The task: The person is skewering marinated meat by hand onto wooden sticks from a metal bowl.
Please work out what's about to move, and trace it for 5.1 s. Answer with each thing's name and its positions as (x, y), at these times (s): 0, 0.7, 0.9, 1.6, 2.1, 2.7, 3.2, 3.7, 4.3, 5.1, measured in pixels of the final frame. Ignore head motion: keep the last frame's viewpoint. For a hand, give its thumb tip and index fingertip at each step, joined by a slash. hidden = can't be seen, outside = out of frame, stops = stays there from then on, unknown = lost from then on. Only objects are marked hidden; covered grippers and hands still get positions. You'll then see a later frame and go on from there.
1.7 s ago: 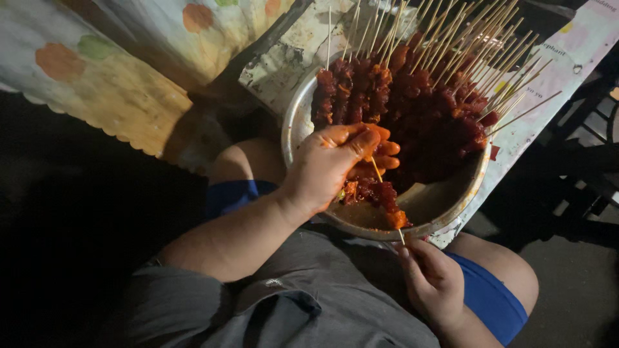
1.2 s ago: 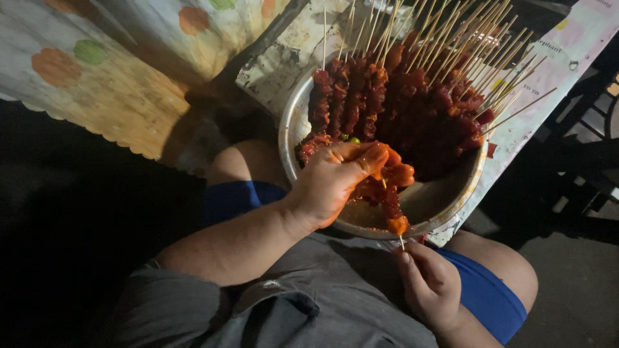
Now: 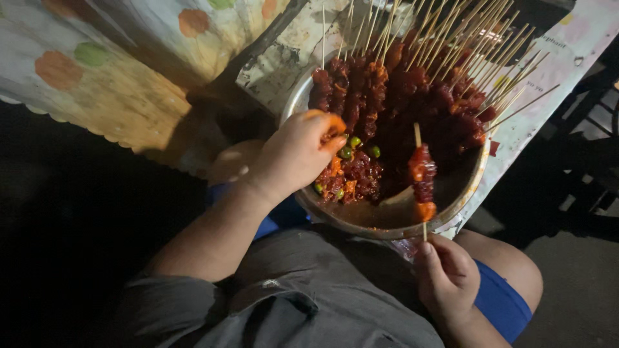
wooden skewer loaded with meat and an orange end piece: (423, 184) (423, 186) (424, 184) (399, 190) (383, 193) (385, 195) (386, 194) (386, 194) (387, 195) (389, 173)
dark red marinated meat piece: hidden hidden hidden (359, 129) (337, 122) (343, 130) (367, 154) (373, 169) (374, 171) (377, 131)
left hand: (341, 144)/(339, 131) (328, 161)/(332, 165) (317, 166)/(321, 168) (354, 135)/(365, 129) (347, 119)/(359, 116) (354, 130)/(361, 126) (360, 132)/(378, 140) (368, 147)/(385, 149) (379, 160)/(393, 161) (400, 193)/(405, 177)
right hand: (425, 248)/(419, 240) (427, 250)/(422, 244) (426, 250)/(421, 243) (413, 251)/(409, 243) (400, 253)/(396, 245) (399, 252)/(397, 240) (402, 252)/(400, 240) (401, 250)/(400, 239) (401, 254)/(402, 243) (403, 245)/(400, 241)

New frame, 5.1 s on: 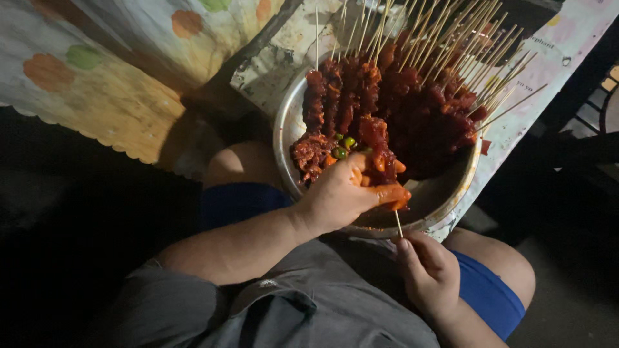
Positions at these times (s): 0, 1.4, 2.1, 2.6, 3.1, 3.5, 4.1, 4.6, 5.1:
wooden skewer loaded with meat and an orange end piece: (386, 174) (376, 187) (380, 191) (435, 157) (434, 138) stops
dark red marinated meat piece: (373, 132) (362, 141) (362, 155) (393, 153) hidden hidden hidden hidden hidden
left hand: (397, 194)/(402, 178) (374, 163)/(383, 159) (361, 142)/(368, 133) (358, 160)/(356, 135) (359, 193)/(373, 169) (360, 195)/(362, 173) (361, 199)/(367, 172) (367, 159)/(364, 149) (326, 171)/(338, 148)
right hand: (401, 246)/(398, 241) (400, 248)/(397, 242) (403, 253)/(399, 247) (524, 173)/(519, 170) (513, 102)/(523, 80) (515, 118)/(519, 123) (510, 116)/(502, 125) outside/(600, 168) (556, 208)/(543, 202)

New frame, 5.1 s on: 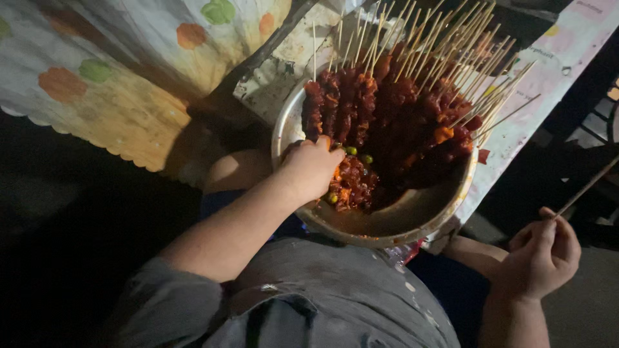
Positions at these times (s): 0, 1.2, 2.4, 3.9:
thin wooden skewer: (583, 190) (545, 167) (543, 165) (473, 232)
left hand: (322, 182)/(333, 159) (342, 195)/(352, 168) (367, 207)/(363, 201) (365, 172)/(370, 166)
right hand: (551, 218)/(537, 212) (532, 205)/(524, 202) (529, 203)/(523, 201) (481, 263)/(461, 262)

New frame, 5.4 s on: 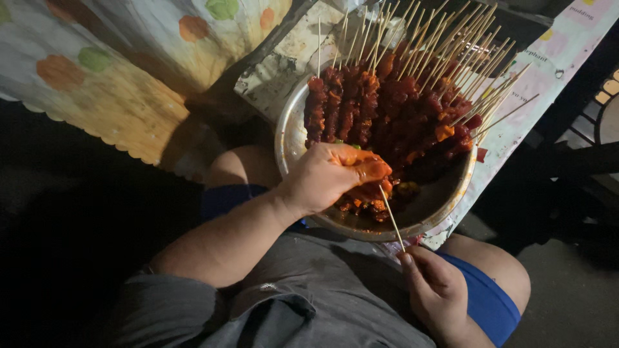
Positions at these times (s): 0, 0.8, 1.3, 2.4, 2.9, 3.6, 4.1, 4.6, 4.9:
thin wooden skewer: (391, 215) (390, 214) (396, 206) (394, 208) (391, 211) (410, 190) (417, 187) (416, 189) (411, 192)
red marinated meat cube: (375, 175) (377, 174) (386, 163) (388, 175) (387, 182) (409, 206) (417, 203) (417, 204) (413, 208)
orange-red marinated meat strip: hidden hidden hidden hidden hidden hidden hidden (354, 171) (369, 160)
left hand: (378, 168)/(388, 162) (378, 157)/(388, 152) (367, 148)/(393, 160) (382, 162)/(401, 166) (386, 167)/(406, 176) (377, 160)/(385, 137) (361, 205)/(348, 197) (366, 185)/(370, 176) (372, 171)/(379, 163)
right hand: (406, 260)/(403, 253) (401, 257)/(400, 250) (407, 255)/(406, 245) (406, 250)/(399, 250) (400, 256)/(395, 251) (415, 245)/(407, 242) (421, 242)/(414, 236) (422, 246)/(413, 239) (418, 248)/(410, 239)

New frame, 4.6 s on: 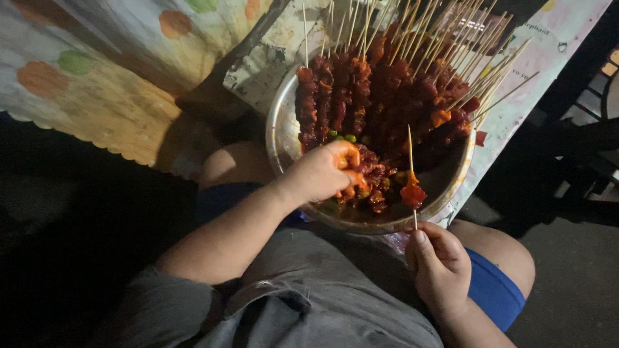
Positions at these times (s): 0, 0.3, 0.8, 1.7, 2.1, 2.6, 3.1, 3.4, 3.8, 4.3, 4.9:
thin wooden skewer: (412, 180) (407, 183) (401, 185) (372, 194) (373, 195) (375, 197) (375, 198) (377, 197) (379, 197) (381, 192) (374, 194)
red marinated meat cube: (413, 195) (409, 199) (404, 200) (380, 208) (381, 210) (383, 213) (381, 212) (383, 212) (384, 213) (388, 213) (381, 215)
orange-red marinated meat strip: (348, 164) (362, 152) (344, 147) (336, 122) (339, 123) (353, 138) (357, 142) (349, 138) (358, 147) (355, 154) (355, 166)
left hand: (360, 178)/(364, 168) (365, 163)/(372, 155) (355, 132)/(359, 126) (342, 131)/(346, 111) (345, 134)/(352, 116) (359, 148)/(367, 130) (358, 148)/(375, 131) (356, 144)/(364, 127) (369, 160)/(380, 141) (347, 137)/(366, 133) (350, 134)/(363, 133)
right hand: (419, 237)/(411, 230) (415, 239)/(408, 230) (414, 239)/(406, 232) (394, 244)/(389, 240) (395, 244)/(389, 240) (396, 245)/(388, 239) (394, 245)/(390, 240) (394, 246)/(390, 237) (392, 246)/(389, 241) (400, 249)/(396, 243) (394, 249)/(393, 237)

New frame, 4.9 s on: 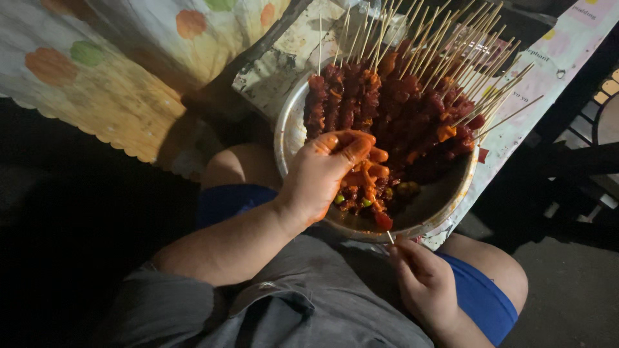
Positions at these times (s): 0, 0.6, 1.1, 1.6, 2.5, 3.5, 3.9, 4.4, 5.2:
thin wooden skewer: (376, 200) (377, 200) (380, 205) (381, 205) (384, 207) (390, 200) (393, 199) (407, 189) (401, 192)
red marinated meat cube: (383, 221) (385, 219) (386, 224) (387, 223) (388, 221) (393, 220) (397, 221) (408, 208) (403, 210)
orange-red marinated meat strip: (364, 172) (367, 174) (376, 186) (373, 185) (379, 192) (391, 197) (396, 198) (407, 190) (401, 191)
left hand: (360, 141)/(372, 140) (359, 145)/(373, 145) (378, 167)/(391, 163) (368, 155)/(380, 157) (374, 156)/(394, 163) (392, 185)/(406, 190) (397, 203)/(410, 195) (339, 148)/(336, 140) (333, 192)/(330, 183)
right hand: (395, 255)/(394, 243) (395, 254)/(391, 245) (396, 257)/(392, 246) (396, 255)/(392, 249) (401, 257)/(392, 255) (400, 255)/(392, 252) (404, 252)/(396, 252) (414, 246)/(408, 240) (411, 248)/(402, 243)

